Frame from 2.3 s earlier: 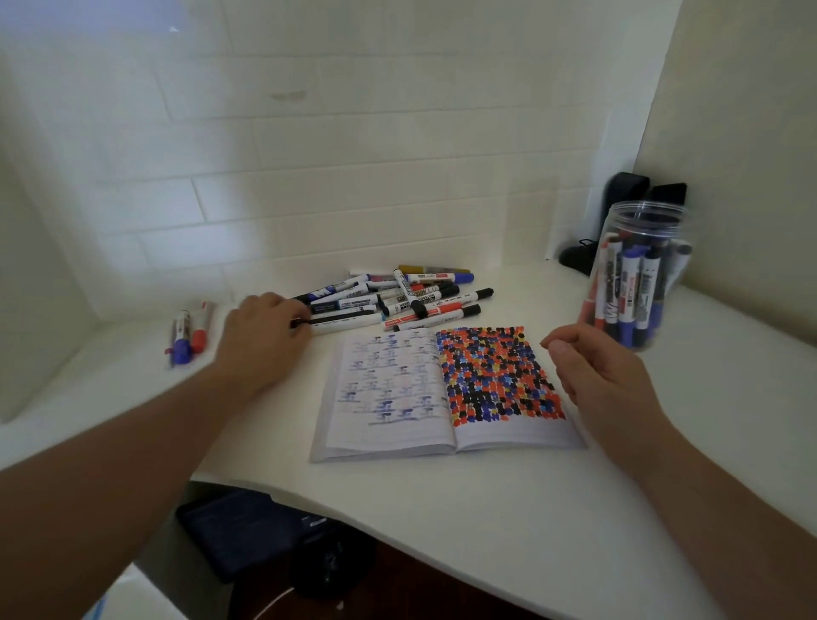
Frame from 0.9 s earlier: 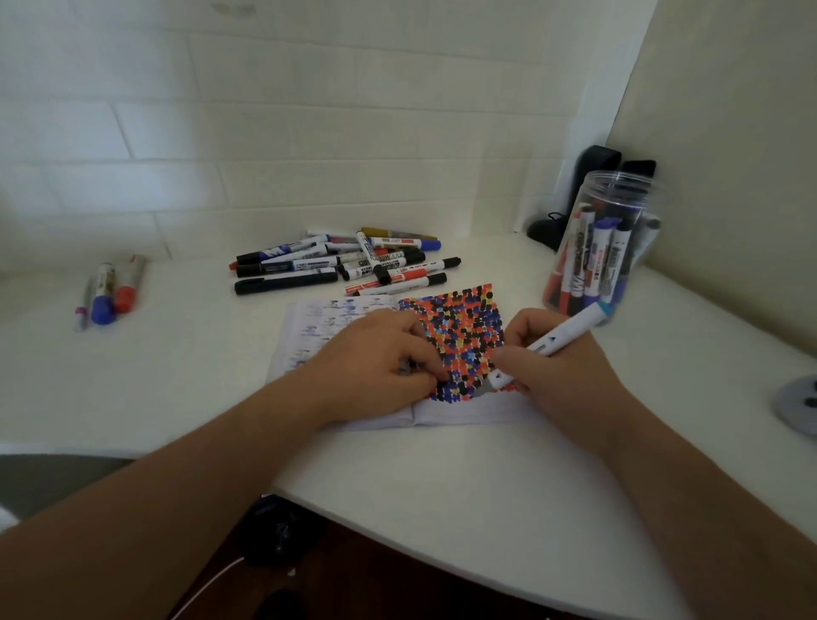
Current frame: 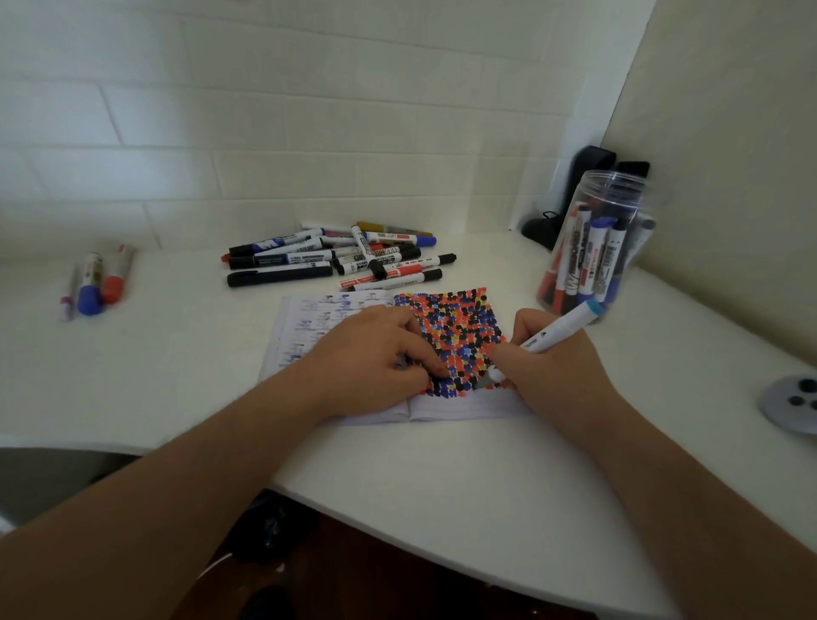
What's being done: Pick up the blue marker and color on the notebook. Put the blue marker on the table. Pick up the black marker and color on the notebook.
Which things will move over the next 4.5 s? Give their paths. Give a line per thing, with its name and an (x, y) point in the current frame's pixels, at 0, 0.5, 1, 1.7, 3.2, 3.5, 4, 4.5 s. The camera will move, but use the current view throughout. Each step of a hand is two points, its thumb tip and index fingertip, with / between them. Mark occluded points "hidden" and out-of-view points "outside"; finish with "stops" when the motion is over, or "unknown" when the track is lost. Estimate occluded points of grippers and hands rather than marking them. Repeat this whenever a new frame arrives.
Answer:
white marker with light blue end: (546, 339) (546, 339) (548, 336) (530, 326) (346, 256) (131, 251) (146, 258) (125, 275)
left hand: (430, 367)/(451, 366) (429, 366)/(450, 365) (430, 365)/(451, 365) (429, 342)/(423, 302) (301, 297)/(314, 280) (106, 285)/(120, 265) (137, 298)/(144, 287) (256, 275)/(251, 271)
right hand: (495, 354)/(525, 361) (498, 354)/(524, 360) (497, 351)/(525, 359) (529, 313)/(493, 313) (461, 357)/(468, 305) (471, 356)/(478, 298) (482, 346)/(485, 300) (483, 340)/(489, 297)

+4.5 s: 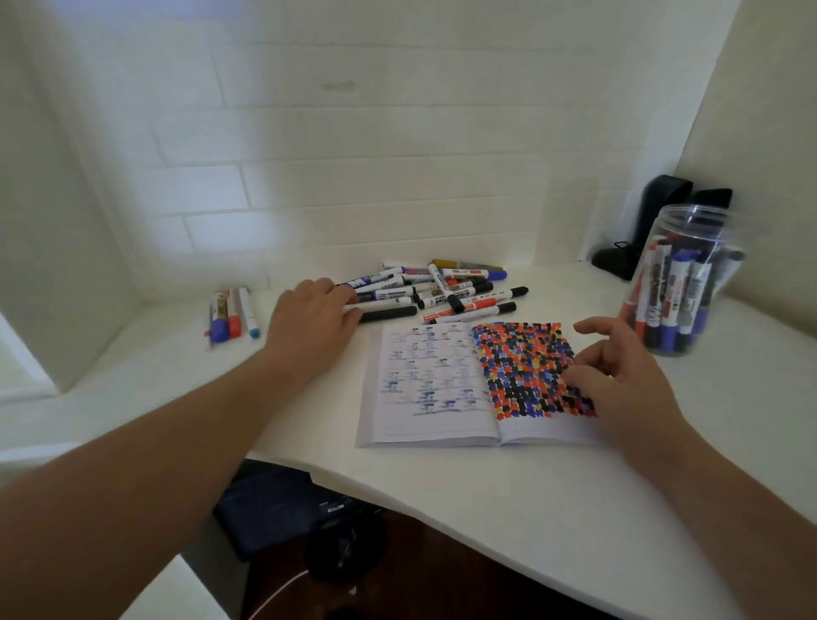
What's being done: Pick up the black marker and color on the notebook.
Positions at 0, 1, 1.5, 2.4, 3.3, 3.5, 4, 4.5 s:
all-black marker: (380, 316) (595, 366) (615, 383) (608, 378) (607, 380) (614, 376) (610, 381) (627, 351)
left hand: (353, 311)/(347, 307) (550, 387)/(556, 355) (515, 401)/(536, 403) (504, 389)/(538, 399) (505, 388)/(539, 397) (503, 385)/(539, 397) (498, 382)/(538, 396) (503, 360)/(496, 343)
right hand: (565, 372)/(571, 331) (601, 324)/(569, 344) (572, 392)/(590, 398) (568, 387)/(596, 394) (565, 387)/(595, 397) (570, 383)/(596, 393) (568, 389)/(600, 396) (596, 338)/(598, 346)

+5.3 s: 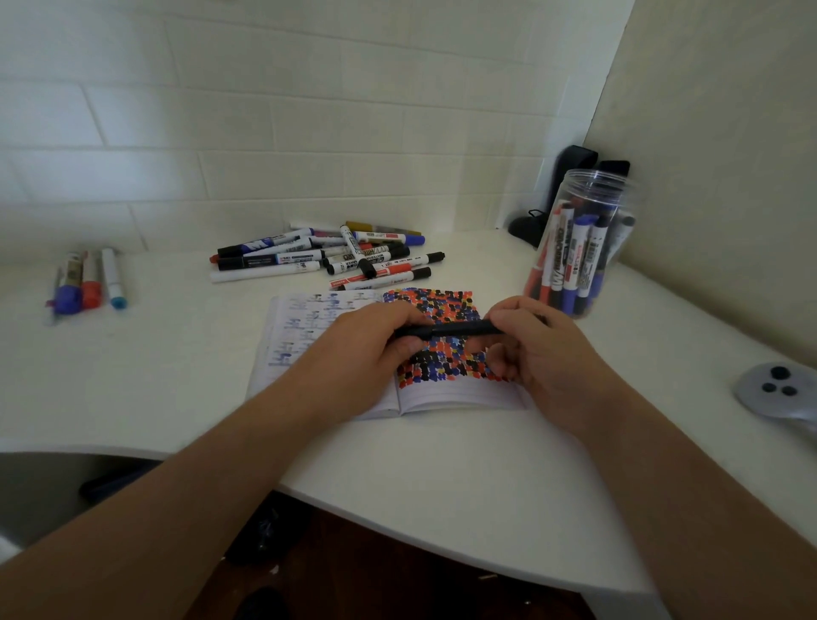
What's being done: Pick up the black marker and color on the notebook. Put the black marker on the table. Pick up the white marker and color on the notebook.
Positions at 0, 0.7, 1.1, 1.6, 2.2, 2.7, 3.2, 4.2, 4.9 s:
all-black marker: (460, 329) (455, 330) (456, 332) (41, 233) (14, 298) (21, 298) (28, 298) stops
all-white marker: (266, 271) (266, 271) (266, 271) (266, 271) (266, 271) (266, 271) (273, 271) (504, 330) (530, 340)
left hand: (416, 335)/(430, 324) (400, 328)/(421, 318) (425, 331)/(429, 317) (28, 269)/(36, 269) (17, 284)/(15, 293) (139, 268)/(147, 262) (244, 275)/(236, 265) (463, 343)/(469, 320) (425, 346)/(449, 360)
right hand: (492, 316)/(491, 324) (480, 317)/(483, 335) (480, 305)/(472, 311) (485, 305)/(483, 310) (492, 306)/(487, 316) (496, 303)/(489, 317) (497, 300)/(488, 317) (489, 304)/(474, 315) (484, 356)/(499, 361)

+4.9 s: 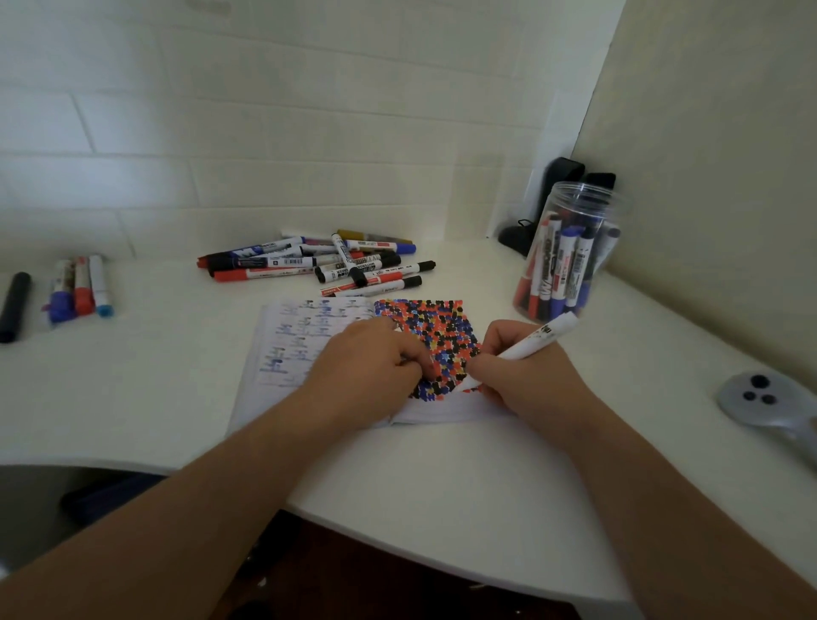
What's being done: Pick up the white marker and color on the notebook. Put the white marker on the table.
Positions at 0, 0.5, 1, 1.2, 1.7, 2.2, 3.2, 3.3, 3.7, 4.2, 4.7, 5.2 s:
all-white marker: (518, 350) (508, 354) (508, 353) (510, 352) (506, 352) (515, 343) (484, 329) (482, 330) (457, 324) (445, 332) (288, 220) outside
left hand: (415, 356)/(439, 369) (415, 356)/(437, 366) (416, 357)/(439, 366) (414, 355)/(438, 367) (415, 357)/(439, 370) (415, 356)/(436, 371) (416, 333)/(424, 323) (418, 335)/(427, 324) (390, 319)/(400, 303) (388, 314)/(396, 309) (295, 270)/(298, 283) outside
right hand: (474, 366)/(488, 371) (463, 372)/(482, 378) (465, 372)/(484, 376) (464, 365)/(485, 371) (463, 369)/(485, 373) (473, 349)/(494, 354) (514, 323)/(468, 327) (507, 324)/(479, 328) (480, 331)/(481, 324) (468, 338)/(473, 350) (448, 349)/(463, 321) (452, 353)/(448, 348)

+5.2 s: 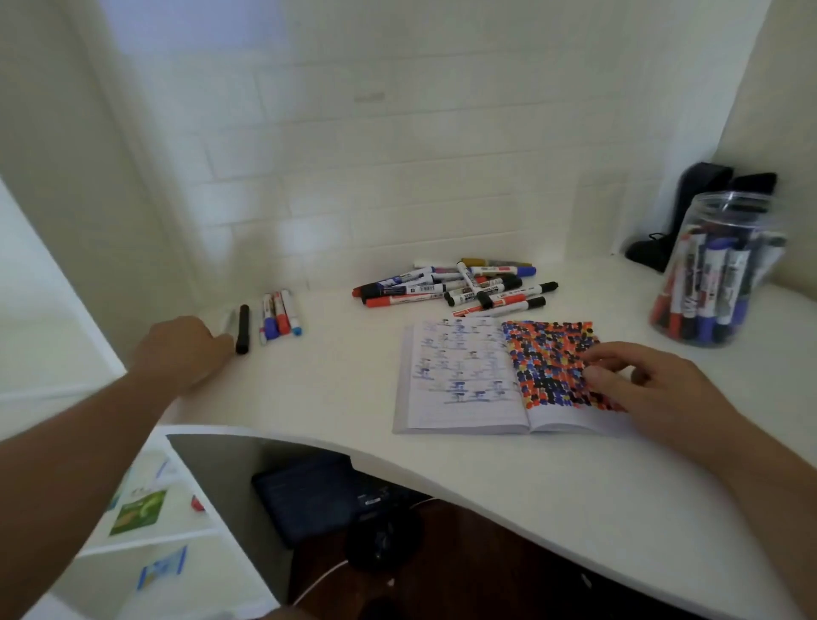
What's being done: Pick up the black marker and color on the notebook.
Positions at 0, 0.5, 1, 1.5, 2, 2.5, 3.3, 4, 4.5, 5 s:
all-white marker: (227, 325) (244, 331) (244, 331) (244, 331) (244, 331) (244, 331) hidden hidden hidden hidden
white marker with black cap: (507, 309) (507, 309) (510, 309) (593, 317) (652, 347) (639, 358) (665, 361) (661, 363) stops
left hand: (224, 339)/(203, 358) (356, 294)/(349, 301) (489, 312)/(465, 312) (549, 317)/(529, 311) (604, 383)/(594, 334) (575, 361)/(564, 373) (547, 396)/(549, 363) (553, 397)/(549, 361) stops
right hand: (586, 371)/(582, 365) (592, 365)/(586, 356) (594, 359)/(586, 350) (603, 343)/(624, 290) (624, 323)/(598, 342) (624, 346)/(599, 346) (601, 379)/(628, 386) (600, 380)/(631, 387) (599, 379)/(629, 386) (601, 382)/(634, 391)

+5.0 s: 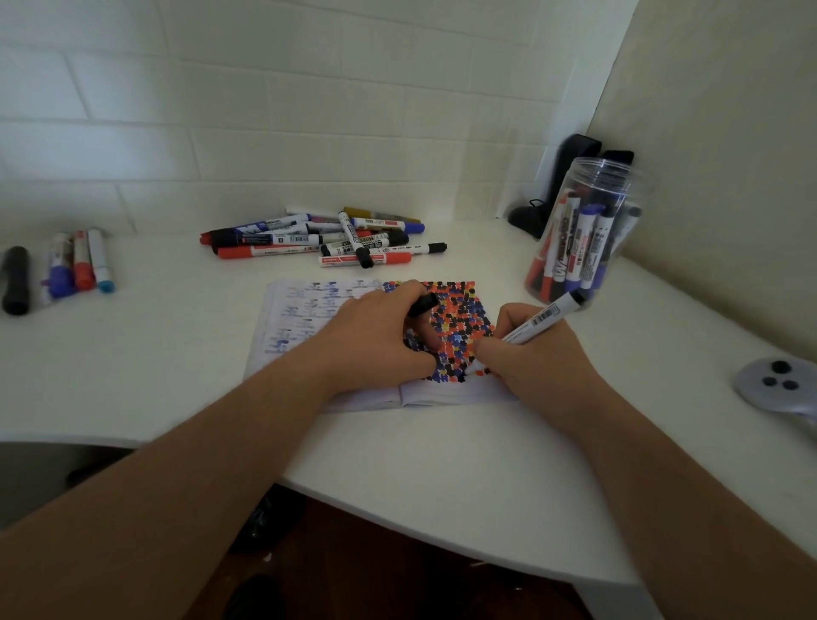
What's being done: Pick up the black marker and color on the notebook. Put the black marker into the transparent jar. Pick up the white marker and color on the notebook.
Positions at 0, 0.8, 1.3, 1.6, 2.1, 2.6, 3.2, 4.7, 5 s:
white marker with black cap: (534, 327) (528, 311) (502, 312) (496, 308) (487, 306) (520, 314) (669, 123) hidden hidden
white marker with black cap: (355, 240) (355, 240) (355, 240) (355, 240) (355, 240) (355, 240) (355, 240) (418, 245) (458, 289)
left hand: (435, 361)/(431, 324) (433, 321)/(450, 311) (442, 325)/(455, 305) (429, 312)/(449, 300) (421, 302)/(444, 285) (432, 298)/(443, 271) (427, 342)/(447, 319) (392, 253)/(404, 231) (434, 299)/(453, 283)
right hand: (479, 346)/(508, 355) (533, 300)/(489, 307) (513, 299)/(501, 313) (509, 295)/(491, 304) (502, 298)/(481, 301) (519, 306)/(518, 283) (657, 135)/(688, 55) (465, 274)/(469, 262) (464, 274)/(437, 273)

